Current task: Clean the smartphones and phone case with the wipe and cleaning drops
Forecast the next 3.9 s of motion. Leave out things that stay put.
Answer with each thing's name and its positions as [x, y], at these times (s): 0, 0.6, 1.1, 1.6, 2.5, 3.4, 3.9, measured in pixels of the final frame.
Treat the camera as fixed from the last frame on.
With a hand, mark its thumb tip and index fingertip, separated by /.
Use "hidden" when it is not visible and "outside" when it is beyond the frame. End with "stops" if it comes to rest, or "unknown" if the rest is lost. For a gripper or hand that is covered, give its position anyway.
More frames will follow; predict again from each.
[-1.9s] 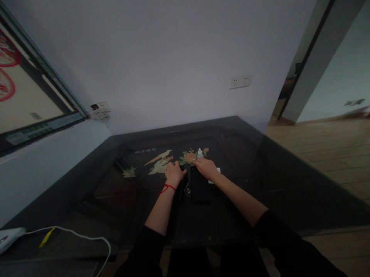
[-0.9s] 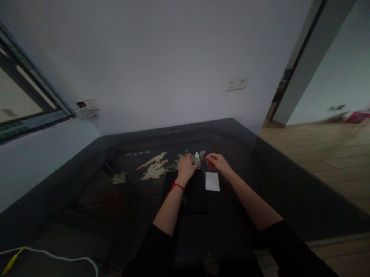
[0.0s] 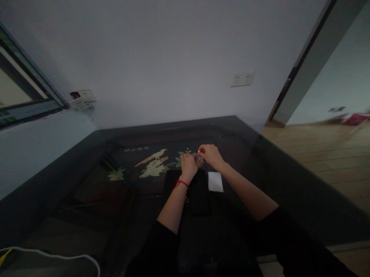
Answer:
white dropper cap: [199, 152] [199, 152] [199, 152] [199, 150] [221, 169] [202, 144] [198, 151]
right hand: [199, 154]/[198, 154] [199, 153]/[197, 152] [199, 153]/[197, 152] [199, 151]/[198, 150] [221, 166]/[222, 167] [203, 141]/[203, 141] [198, 151]/[196, 147]

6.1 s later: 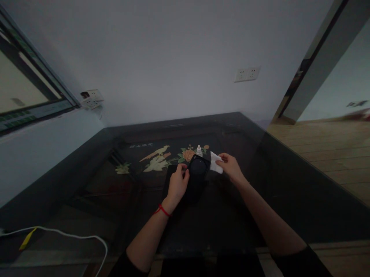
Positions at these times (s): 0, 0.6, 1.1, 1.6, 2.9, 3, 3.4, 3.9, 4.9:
black smartphone in dark case with charm: [195, 178] [206, 191] [204, 190] [200, 184] [201, 187] [198, 184] [190, 175] [197, 181] [186, 174]
white wipe: [216, 162] [200, 165] [199, 166] [201, 167] [195, 167] [192, 171] [188, 194] [194, 169] [192, 188]
left hand: [188, 171]/[188, 168] [199, 176]/[198, 168] [198, 175]/[196, 166] [193, 169]/[188, 160] [192, 170]/[200, 168] [189, 169]/[199, 168] [182, 165]/[196, 165] [187, 169]/[196, 166] [177, 165]/[187, 161]
right hand: [216, 162]/[216, 159] [208, 166]/[200, 162] [206, 168]/[198, 163] [206, 167]/[202, 166] [200, 171]/[193, 168] [196, 177]/[189, 173] [195, 197]/[187, 199] [202, 172]/[194, 170] [201, 184]/[194, 186]

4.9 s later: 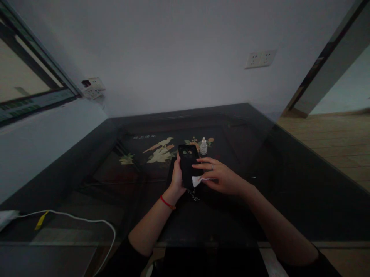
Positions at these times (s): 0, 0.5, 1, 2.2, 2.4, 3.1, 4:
black smartphone in dark case with charm: [190, 166] [201, 174] [190, 165] [192, 166] [191, 165] [201, 173] [200, 173]
white wipe: [197, 181] [205, 159] [200, 180] [197, 169] [196, 180] [201, 166] [200, 163]
left hand: [180, 157]/[191, 154] [194, 160]/[193, 153] [180, 157]/[182, 150] [184, 158]/[196, 158] [182, 157]/[198, 156] [192, 161]/[203, 161] [192, 162]/[201, 160]
right hand: [205, 177]/[198, 179] [210, 161]/[207, 159] [205, 178]/[202, 180] [204, 171]/[196, 172] [203, 179]/[195, 181] [208, 167]/[200, 167] [208, 166]/[200, 165]

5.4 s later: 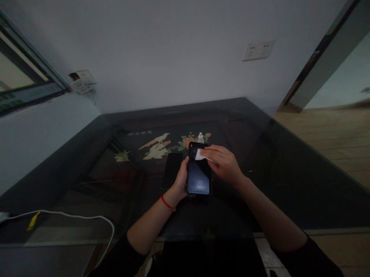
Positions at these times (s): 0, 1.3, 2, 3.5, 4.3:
white wipe: [199, 155] [197, 157] [194, 168] [209, 148] [209, 145]
left hand: [190, 157]/[202, 158] [189, 157]/[201, 157] [190, 157]/[201, 164] [188, 154]/[200, 150] [190, 156]/[200, 150]
right hand: [208, 159]/[199, 156] [206, 161]/[197, 158] [204, 172]/[193, 167] [216, 150]/[207, 146] [217, 149]/[208, 144]

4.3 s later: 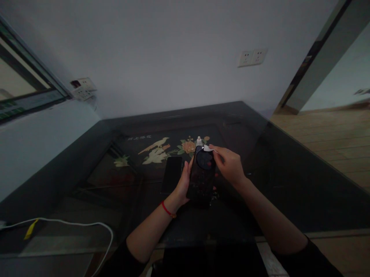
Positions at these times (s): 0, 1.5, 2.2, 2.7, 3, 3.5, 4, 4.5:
black smartphone in dark case with charm: [202, 175] [189, 164] [192, 165] [191, 164] [199, 171] [187, 164] [188, 164] [203, 181]
white wipe: [207, 148] [195, 160] [191, 166] [188, 185] [193, 161] [192, 170] [190, 180] [197, 156]
left hand: [188, 160]/[199, 154] [178, 158]/[192, 154] [181, 159]/[193, 156] [180, 158]/[195, 155] [186, 160]/[200, 158] [175, 157]/[191, 154] [178, 157]/[193, 154] [193, 163]/[205, 160]
right hand: [215, 153]/[207, 147] [204, 166]/[195, 162] [201, 171]/[191, 166] [195, 185]/[184, 185] [201, 167]/[190, 162] [201, 173]/[190, 170] [200, 175]/[188, 174] [205, 161]/[194, 156]

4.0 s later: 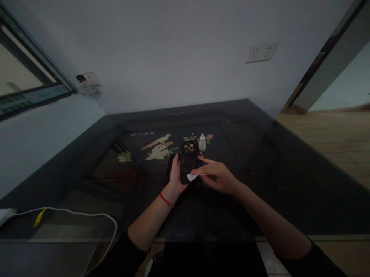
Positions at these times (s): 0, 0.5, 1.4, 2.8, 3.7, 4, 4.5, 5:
black smartphone in dark case with charm: [190, 162] [205, 178] [205, 176] [196, 166] [206, 177] [208, 176] [206, 173] [206, 173]
plain black smartphone: [169, 169] [169, 169] [169, 169] [169, 169] [169, 169] [169, 169] [179, 174] [182, 169]
white wipe: [192, 177] [200, 153] [200, 153] [200, 158] [220, 162] [218, 161] [219, 159] [218, 156]
left hand: [180, 154]/[196, 151] [196, 160]/[208, 158] [193, 159]/[207, 158] [188, 158]/[198, 155] [216, 167]/[204, 156] [218, 165]/[205, 155] [182, 173]/[171, 168] [184, 167]/[178, 158]
right hand: [203, 172]/[191, 171] [208, 159]/[197, 153] [207, 158]/[198, 153] [207, 161]/[198, 159] [220, 156]/[216, 156] [220, 158]/[215, 154] [219, 156]/[215, 152] [220, 154]/[216, 148]

